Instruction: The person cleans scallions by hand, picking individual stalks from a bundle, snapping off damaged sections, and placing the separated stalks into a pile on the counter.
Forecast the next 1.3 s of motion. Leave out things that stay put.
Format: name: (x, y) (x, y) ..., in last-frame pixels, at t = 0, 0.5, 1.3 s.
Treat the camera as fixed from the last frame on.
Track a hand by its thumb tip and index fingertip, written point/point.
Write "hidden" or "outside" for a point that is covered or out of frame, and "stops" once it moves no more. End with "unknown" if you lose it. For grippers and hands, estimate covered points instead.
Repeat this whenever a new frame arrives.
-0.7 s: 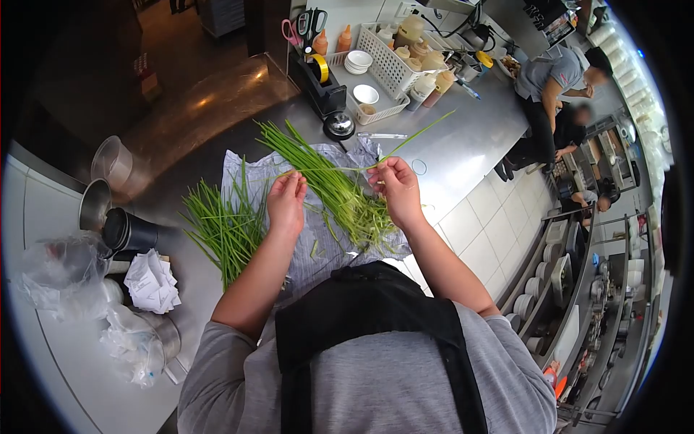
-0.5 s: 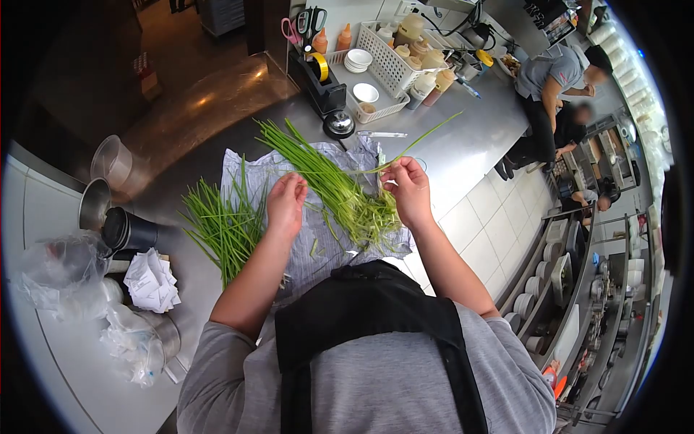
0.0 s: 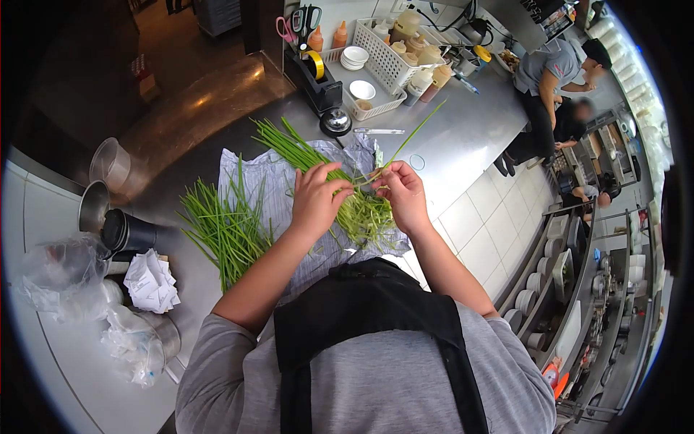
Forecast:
single green scallion stalk: (406, 143) (431, 137) (365, 132)
left hand: (348, 195)/(347, 182) (333, 198)/(339, 167) (361, 163)/(368, 164)
right hand: (385, 170)/(384, 173) (410, 168)/(411, 168) (372, 204)/(376, 203)

